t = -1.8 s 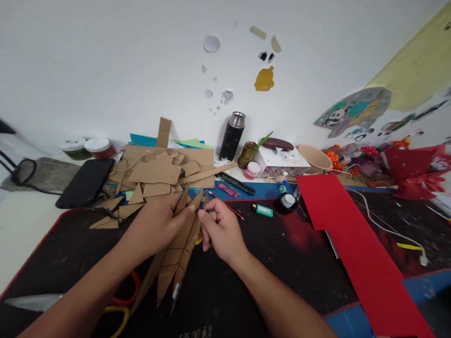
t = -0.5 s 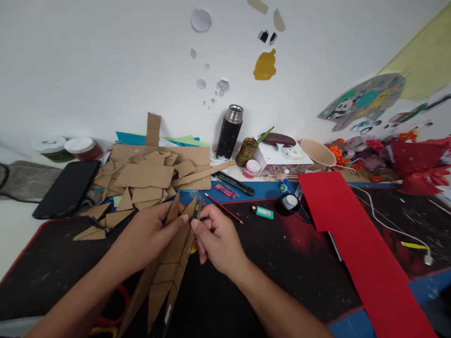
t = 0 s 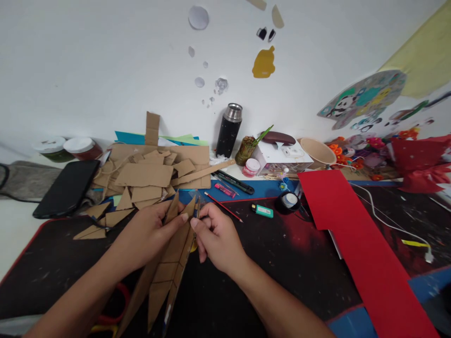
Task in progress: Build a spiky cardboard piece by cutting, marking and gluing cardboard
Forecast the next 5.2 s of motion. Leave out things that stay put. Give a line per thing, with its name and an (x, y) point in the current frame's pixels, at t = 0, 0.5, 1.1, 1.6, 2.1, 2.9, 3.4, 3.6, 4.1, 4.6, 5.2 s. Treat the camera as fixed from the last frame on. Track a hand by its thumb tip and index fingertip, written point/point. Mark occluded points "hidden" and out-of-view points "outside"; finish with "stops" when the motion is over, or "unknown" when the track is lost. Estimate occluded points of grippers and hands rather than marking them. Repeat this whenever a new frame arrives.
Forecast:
spiky cardboard assembly: (168, 257) (169, 257) (169, 258) (168, 261) (168, 262) (168, 264) (168, 266) (168, 265) stops

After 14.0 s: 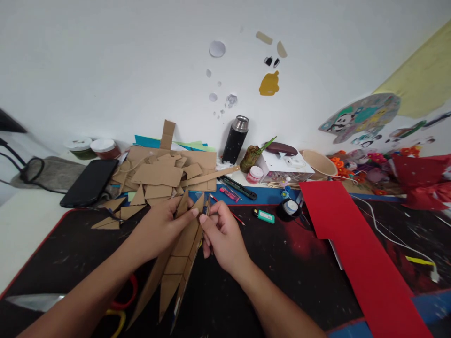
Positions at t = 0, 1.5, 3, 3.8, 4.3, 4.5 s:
left hand: (203, 208)/(193, 218) (193, 202)/(187, 209) (200, 209)/(194, 216) (204, 208)/(197, 221) stops
right hand: (198, 213)/(208, 218) (204, 207)/(209, 217) (200, 216)/(204, 226) stops

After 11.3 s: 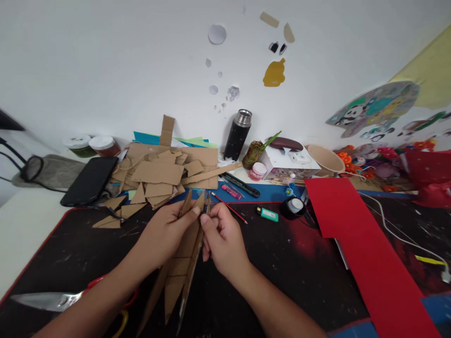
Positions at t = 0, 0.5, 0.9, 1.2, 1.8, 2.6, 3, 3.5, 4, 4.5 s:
spiky cardboard assembly: (180, 257) (181, 257) (182, 256) (178, 258) (175, 261) (175, 261) stops

